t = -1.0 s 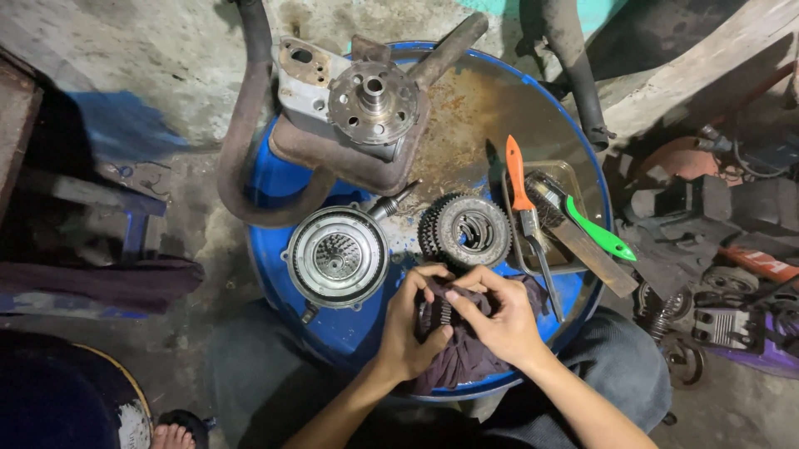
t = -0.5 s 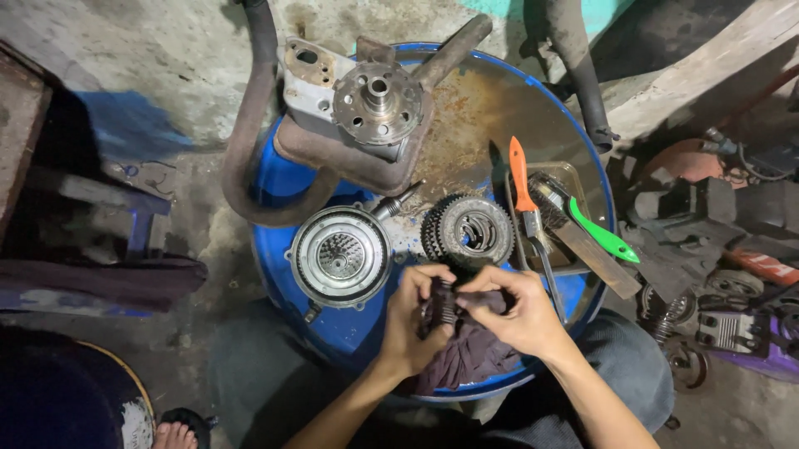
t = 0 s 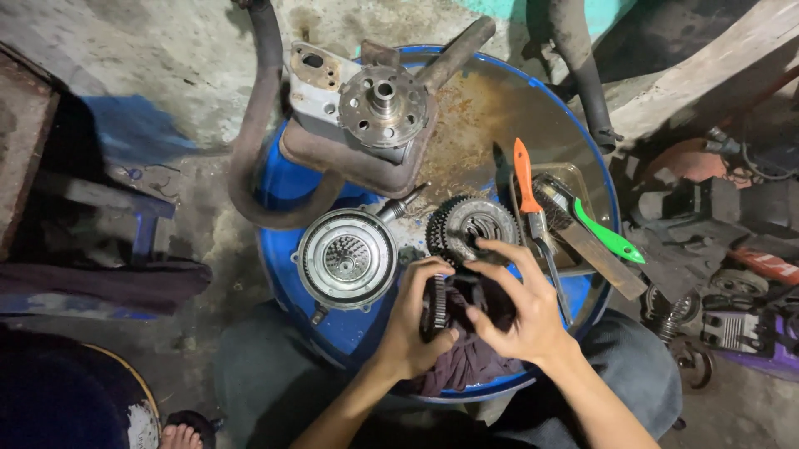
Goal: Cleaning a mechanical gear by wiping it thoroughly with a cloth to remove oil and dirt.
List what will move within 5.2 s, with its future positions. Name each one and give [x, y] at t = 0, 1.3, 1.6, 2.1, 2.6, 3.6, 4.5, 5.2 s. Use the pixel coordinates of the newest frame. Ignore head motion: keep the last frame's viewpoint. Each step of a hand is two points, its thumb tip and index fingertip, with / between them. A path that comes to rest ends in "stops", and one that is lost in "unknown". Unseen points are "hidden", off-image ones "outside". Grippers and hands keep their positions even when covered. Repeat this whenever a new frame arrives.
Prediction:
clean steel ring gear: [436, 306] [471, 268] [474, 271] [484, 248] [469, 252] [381, 89] [377, 98] [385, 104]
left hand: [459, 327]/[450, 275] [448, 250]/[456, 243] [453, 253]/[458, 260] [461, 271]/[455, 260] [452, 267]/[448, 257] [436, 258]/[460, 269] [437, 258]/[458, 268] [435, 257]/[448, 259]
right hand: [469, 306]/[471, 267] [475, 316]/[512, 210] [509, 254]/[515, 278] [523, 237]/[518, 256] [449, 301]/[495, 201] [366, 152]/[414, 30] [360, 155]/[399, 44] [455, 274]/[466, 201]

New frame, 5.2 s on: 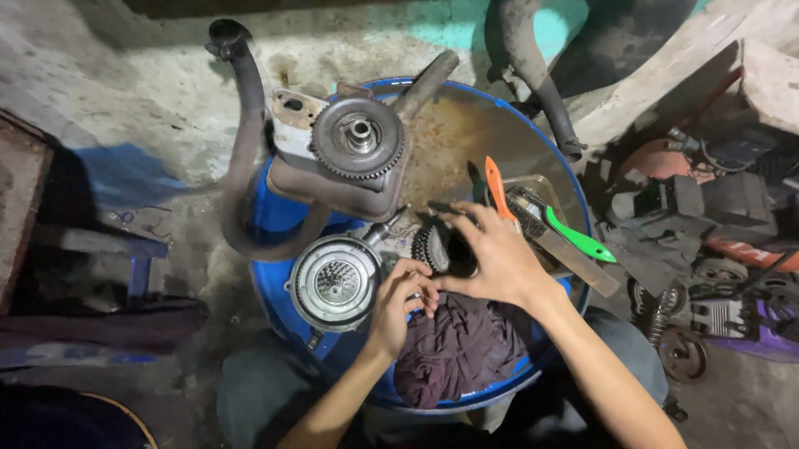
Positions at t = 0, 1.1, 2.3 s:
oily steel ring gear: [458, 247] [457, 255] [433, 302]
left hand: [417, 273]/[431, 273] [417, 276]/[420, 274] [378, 267]/[444, 252]
right hand: [438, 287]/[441, 218] [446, 298]/[439, 215] [484, 256]/[463, 289]

